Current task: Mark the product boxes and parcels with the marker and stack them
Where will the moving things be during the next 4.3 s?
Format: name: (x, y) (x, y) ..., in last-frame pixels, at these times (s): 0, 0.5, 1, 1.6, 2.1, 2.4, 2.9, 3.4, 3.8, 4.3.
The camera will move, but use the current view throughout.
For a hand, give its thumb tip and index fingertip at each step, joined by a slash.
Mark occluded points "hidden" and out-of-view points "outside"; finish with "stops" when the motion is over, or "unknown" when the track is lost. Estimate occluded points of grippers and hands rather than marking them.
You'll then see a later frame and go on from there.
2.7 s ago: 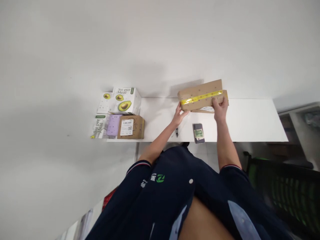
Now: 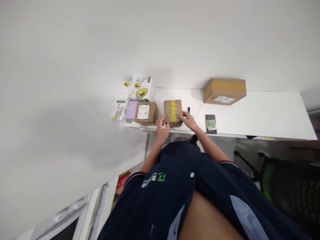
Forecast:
black marker: (189, 111) (189, 111) (189, 111) (188, 115) (187, 114) (183, 112) (186, 110) (177, 113) (175, 113) (171, 112)
left hand: (167, 123)/(165, 116) (169, 126)/(170, 119) (173, 125)/(172, 119) (172, 120)/(171, 115) (168, 124)/(167, 118) (166, 116)/(164, 114) (173, 125)/(167, 118) (175, 126)/(174, 120) stops
right hand: (179, 115)/(179, 112) (180, 117)/(180, 112) (187, 114)/(184, 115) (188, 121)/(192, 121) (185, 122)/(184, 119) (181, 120)/(181, 121) (183, 115)/(184, 117) (177, 114)/(176, 113) (176, 116)/(178, 118) (175, 117)/(177, 119)

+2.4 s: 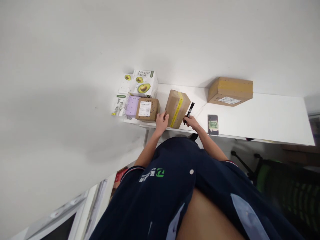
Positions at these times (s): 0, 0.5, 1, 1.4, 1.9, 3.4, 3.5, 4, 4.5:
long parcel with narrow yellow tape: (177, 109) (172, 113) (173, 105) (172, 104) (170, 104) (173, 100) stops
black marker: (189, 113) (194, 112) (186, 116) (185, 116) (181, 115) (191, 110) (187, 109) stops
smartphone: (213, 125) (213, 125) (213, 125) (213, 125) (213, 125) (213, 125) (213, 125) (213, 124) (207, 122)
left hand: (168, 114)/(166, 112) (174, 124)/(169, 116) (176, 125)/(176, 119) (175, 126)/(175, 119) (176, 126)/(176, 119) (176, 125)/(175, 119) stops
right hand: (183, 119)/(183, 120) (186, 114)/(187, 116) (180, 113)/(179, 112) (179, 115)/(180, 117) (178, 116)/(180, 118) (193, 119)/(194, 119) (195, 118)/(198, 117) (208, 130)/(218, 127) (206, 122)/(206, 122)

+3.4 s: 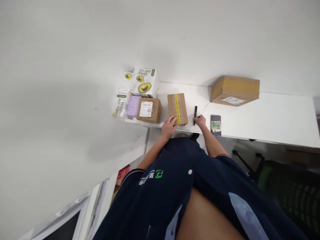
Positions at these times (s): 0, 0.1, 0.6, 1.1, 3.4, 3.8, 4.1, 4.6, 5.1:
long parcel with narrow yellow tape: (178, 109) (178, 109) (178, 109) (178, 109) (178, 109) (178, 109) (178, 109) (178, 106) (179, 91)
smartphone: (215, 125) (215, 125) (216, 124) (209, 122) (178, 120) (184, 118) (206, 117) (213, 124) (212, 124)
right hand: (195, 118)/(196, 118) (198, 117)/(200, 117) (210, 130)/(221, 127) (209, 122)/(208, 122) (182, 115)/(172, 118) (189, 114)/(179, 115) (209, 114)/(204, 115) (208, 126)/(216, 124) (208, 127)/(216, 124)

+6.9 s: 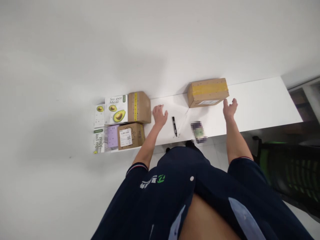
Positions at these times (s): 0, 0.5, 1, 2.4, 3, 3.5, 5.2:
large parcel with wide yellow tape: (207, 93) (200, 95) (167, 117) (163, 128) (163, 130) (167, 131) (158, 129)
left hand: (166, 111)/(163, 105) (184, 102)/(184, 98) (162, 138)/(160, 137) (167, 140)/(162, 138) (168, 139)/(163, 136) (170, 135)/(164, 137) (165, 144)/(155, 140)

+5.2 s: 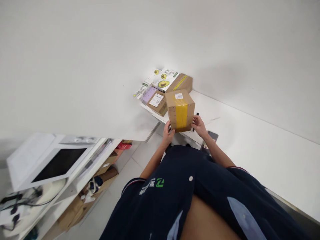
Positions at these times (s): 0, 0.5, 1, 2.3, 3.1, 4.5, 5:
large parcel with wide yellow tape: (180, 111) (177, 111) (179, 113) (184, 113) stops
black marker: (197, 117) (197, 117) (197, 117) (219, 102) (190, 101) (212, 105) (195, 108)
left hand: (175, 130)/(171, 121) (162, 119)/(167, 118) (174, 121)/(171, 118) (193, 129)/(188, 112) stops
right hand: (191, 124)/(191, 118) (195, 115)/(191, 116) (188, 118)/(189, 115) (210, 96)/(209, 98) (187, 104)/(188, 106) (210, 109)/(210, 112) (207, 125)/(212, 123)

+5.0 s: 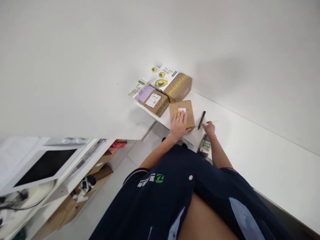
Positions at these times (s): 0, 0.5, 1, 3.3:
smartphone: (205, 145) (206, 141) (208, 141) (180, 122)
right hand: (203, 125)/(208, 124) (197, 146)/(211, 141) (204, 142)/(208, 139) (187, 113)/(172, 117)

